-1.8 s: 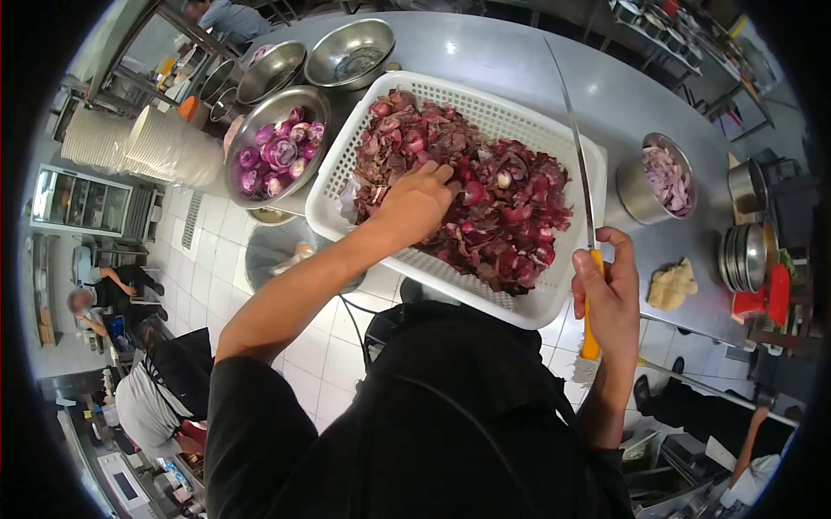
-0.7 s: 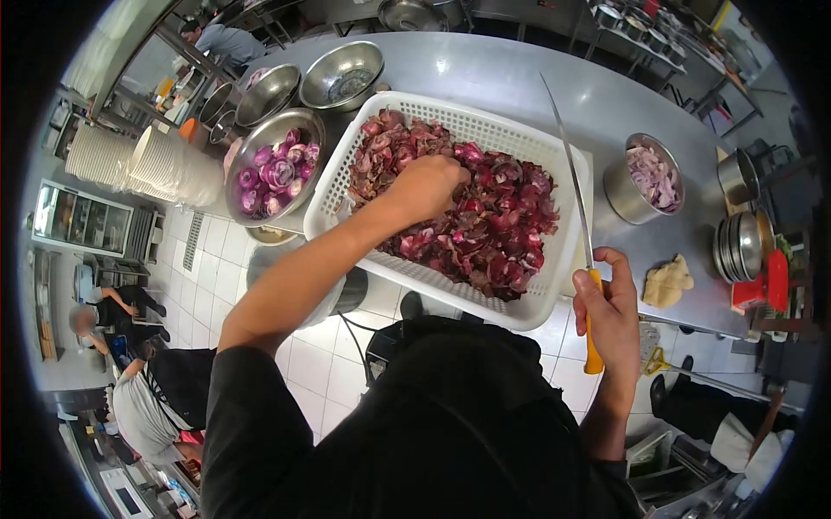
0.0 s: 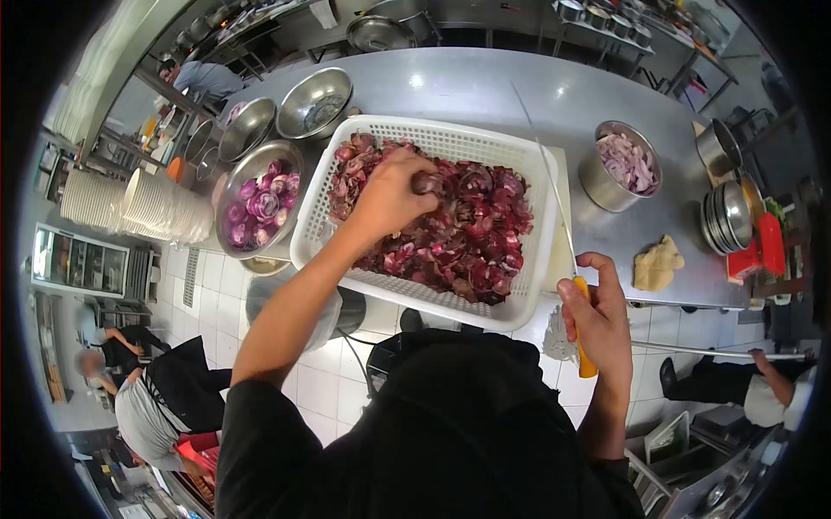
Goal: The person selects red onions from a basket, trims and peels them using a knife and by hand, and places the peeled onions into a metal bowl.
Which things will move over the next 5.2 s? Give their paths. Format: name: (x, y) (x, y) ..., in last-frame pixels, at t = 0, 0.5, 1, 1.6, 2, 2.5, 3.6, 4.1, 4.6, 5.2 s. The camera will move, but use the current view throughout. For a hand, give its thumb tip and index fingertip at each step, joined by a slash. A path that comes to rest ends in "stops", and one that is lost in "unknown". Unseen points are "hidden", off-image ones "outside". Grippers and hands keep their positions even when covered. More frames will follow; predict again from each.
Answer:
long knife with yellow handle: (569, 240) (532, 238) (533, 234) (529, 237) (508, 239) (465, 253) (436, 237) (409, 218) (447, 204) (406, 236)
small red onion: (427, 184) (352, 211) (364, 210) (380, 208) (390, 199) (386, 186) (430, 216) (425, 229) (430, 240) (424, 240)
left hand: (430, 200)/(430, 169) (356, 222)/(367, 196) (386, 267)/(398, 241) (381, 223)/(377, 193) (391, 213)/(379, 178) (392, 190)/(385, 166) (431, 240)/(425, 210) (428, 250)/(421, 213) (424, 254)/(427, 213) (416, 249)/(412, 218)
right hand: (562, 285)/(575, 264) (530, 283)/(543, 261) (534, 282)/(546, 260) (526, 286)/(542, 254) (510, 296)/(525, 260) (498, 329)/(511, 285) (479, 305)/(510, 248) (449, 272)/(468, 220) (471, 237)/(457, 222) (449, 299)/(478, 242)

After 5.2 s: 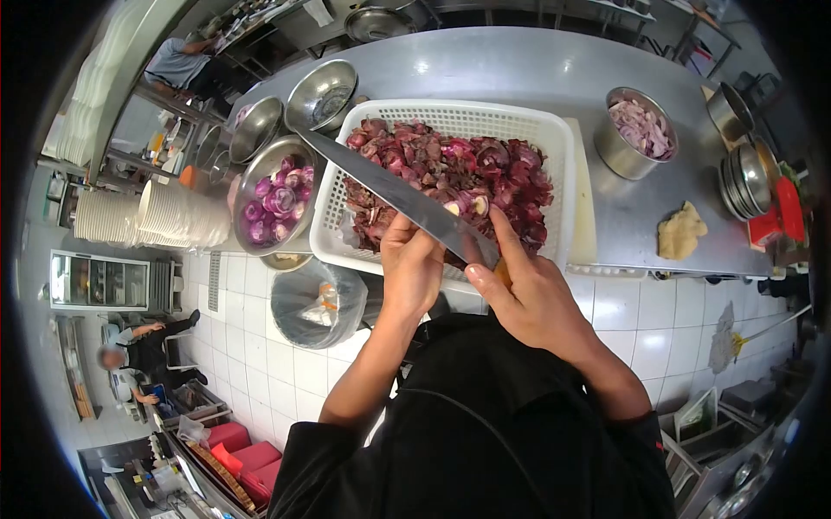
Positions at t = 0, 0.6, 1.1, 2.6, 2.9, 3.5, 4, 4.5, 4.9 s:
long knife with yellow handle: (426, 211) (414, 191) (451, 183) (415, 175) (447, 175) (453, 167) (467, 166) (560, 145) (550, 164)
small red onion: (444, 215) (443, 223) (448, 224) (436, 215) (442, 213) (445, 213) (429, 215) (217, 296) (272, 273)
left hand: (437, 226)/(431, 195) (448, 240)/(442, 212) (434, 232)/(439, 201) (435, 221)/(429, 192) (435, 226)/(431, 192) (442, 221)/(435, 190) (435, 234)/(412, 196) (217, 307)/(203, 300) (258, 308)/(272, 319)
right hand: (475, 273)/(500, 214) (463, 251)/(477, 202) (486, 209)/(485, 254) (475, 232)/(473, 201) (478, 215)/(467, 201) (489, 201)/(469, 215) (500, 193)/(489, 220) (591, 182)/(585, 224) (581, 193)/(567, 203)

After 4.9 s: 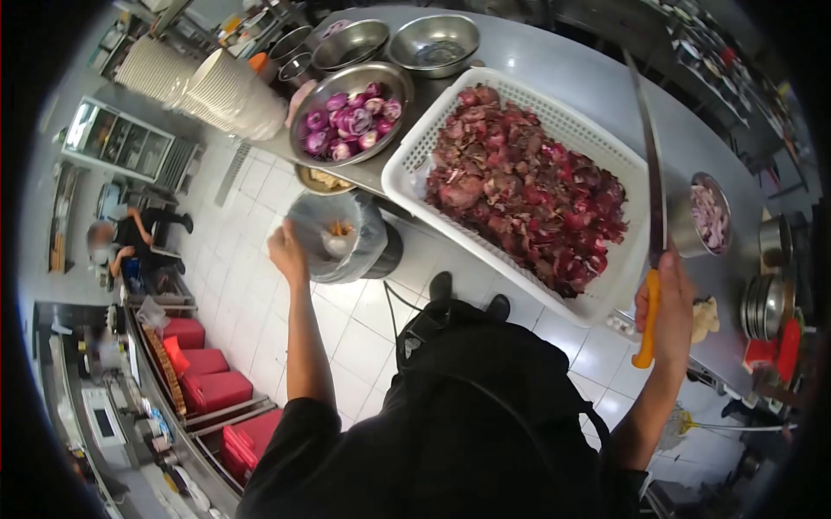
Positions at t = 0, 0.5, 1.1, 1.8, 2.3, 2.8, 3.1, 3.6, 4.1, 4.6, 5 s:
long knife with yellow handle: (656, 214) (632, 227) (635, 229) (645, 240) (656, 262) (625, 238) (582, 214) (578, 214) (582, 184) stops
small red onion: (337, 187) (458, 195) (375, 124) hidden hidden hidden hidden hidden hidden hidden hidden
red onion: hidden hidden hidden hidden hidden (522, 158) (532, 160) (551, 177) (556, 202) stops
left hand: (287, 218)/(295, 235) (465, 206)/(467, 183) (395, 141)/(396, 118) (501, 198)/(512, 188) (502, 198)/(519, 180) (529, 175)/(524, 141) (552, 184)/(542, 147) (577, 210)/(571, 174) (559, 229)/(559, 182) (549, 224)/(548, 176) (560, 214)/(559, 183)
right hand: (673, 251)/(651, 253) (641, 272)/(637, 246) (642, 274)/(635, 253) (647, 289)/(644, 265) (653, 308)/(651, 282) (632, 305)/(643, 274) (605, 296)/(619, 261) (592, 278)/(612, 245) (597, 218)/(577, 212) (607, 212)/(579, 213) (604, 216)/(577, 211)

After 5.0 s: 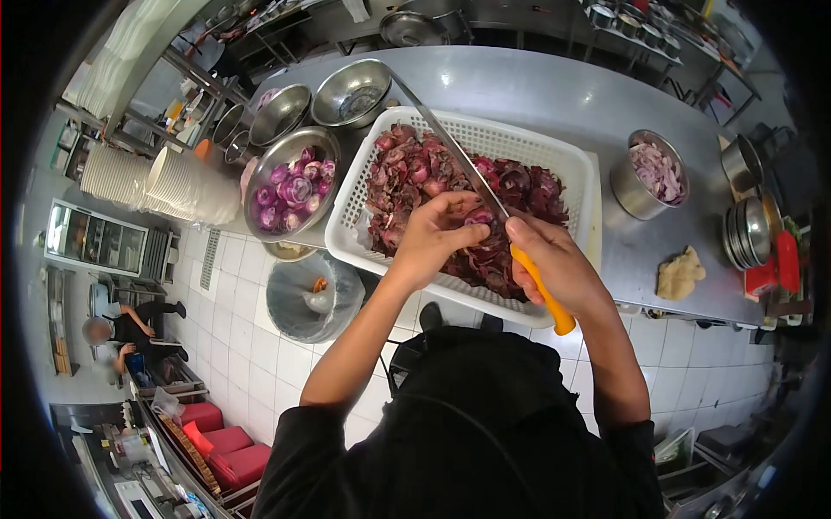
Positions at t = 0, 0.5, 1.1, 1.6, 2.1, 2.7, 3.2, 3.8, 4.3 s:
long knife with yellow handle: (487, 192) (506, 181) (519, 180) (475, 201) (472, 197) (458, 198) (493, 192) (495, 181) (445, 153)
red onion: (473, 218) (463, 211) (451, 205) (464, 213) (467, 218) (467, 216) (484, 225) (487, 223) (465, 213)
left hand: (481, 230)/(476, 200) (466, 227)/(456, 196) (447, 216)/(436, 188) (466, 232)/(457, 188) (464, 224)/(463, 194) (468, 229)/(463, 192) (491, 251)/(486, 209) (492, 240)/(490, 215) (484, 232)/(454, 199)
right hand: (513, 222)/(495, 222) (526, 204)/(515, 227) (533, 195)/(523, 221) (507, 241)/(505, 230) (504, 245)/(507, 226) (492, 251)/(507, 227) (513, 228)/(506, 252) (514, 218)/(498, 231) (482, 233)/(490, 225)

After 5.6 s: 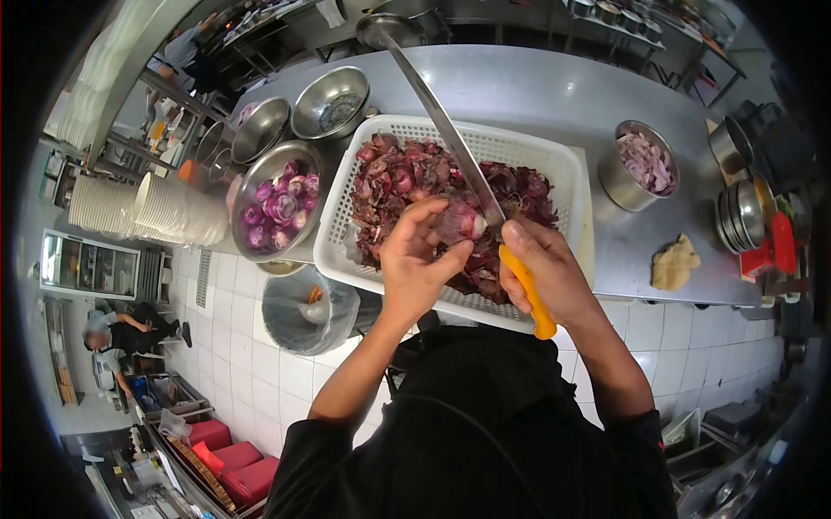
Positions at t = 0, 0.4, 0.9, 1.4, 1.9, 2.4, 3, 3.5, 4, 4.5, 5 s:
long knife with yellow handle: (480, 188) (471, 194) (492, 189) (500, 210) (478, 209) (478, 209) (467, 215) (476, 210) (485, 206) (501, 195) (493, 205)
red onion: (461, 223) (461, 223) (453, 234) (443, 229) (453, 230) (455, 235) (462, 233) (449, 237) (454, 238) (456, 236) (472, 225)
left hand: (471, 247)/(446, 202) (470, 234)/(450, 210) (447, 246)/(446, 205) (434, 246)/(424, 200) (463, 248)/(443, 205) (462, 258)/(446, 211) (473, 250)/(449, 212) (464, 246)/(449, 208) (456, 245)/(454, 209) (452, 237)/(451, 213) (469, 224)/(460, 206)
right hand: (506, 225)/(494, 250) (496, 232)/(488, 256) (518, 214)/(518, 248) (517, 203)/(518, 249) (504, 234)/(487, 273) (501, 235)/(481, 263) (490, 255)/(484, 224) (498, 252)/(481, 229) (508, 242)/(490, 223) (521, 212)/(510, 244) (520, 225)/(519, 276)

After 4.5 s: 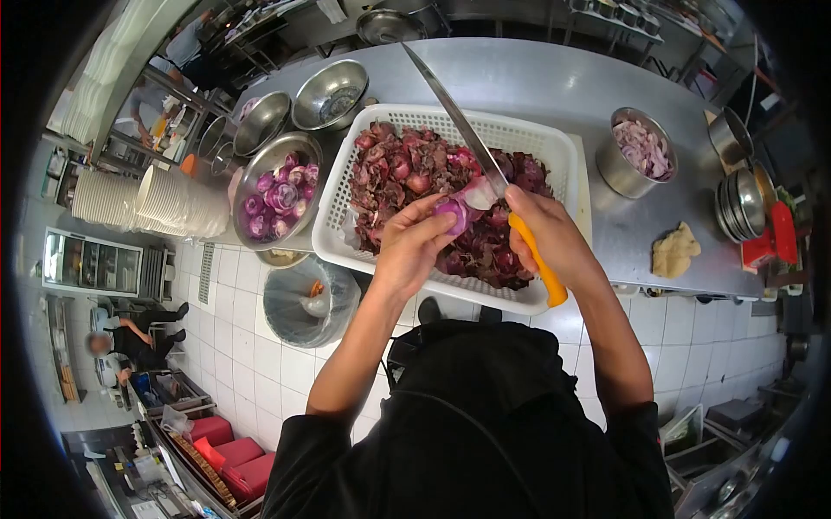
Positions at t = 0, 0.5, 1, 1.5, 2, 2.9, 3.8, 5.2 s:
long knife with yellow handle: (493, 173) (484, 179) (485, 177) (489, 181) (511, 183) (453, 213) (511, 211) (526, 194)
red onion: (451, 215) (465, 203) (463, 210) (460, 214) (425, 223) (247, 187) hidden hidden
left hand: (446, 215)/(445, 194) (462, 201)/(453, 185) (460, 210)/(460, 182) (457, 217)/(453, 187) (407, 219)/(430, 198) (253, 186)/(248, 182) (340, 220)/(341, 196) (423, 202)/(429, 173)
right hand: (513, 188)/(503, 222) (511, 197)/(512, 251) (509, 204)/(511, 244) (509, 211)/(496, 202) (525, 198)/(523, 186) (449, 240)/(478, 209) (480, 244)/(523, 219) (508, 248)/(538, 198)

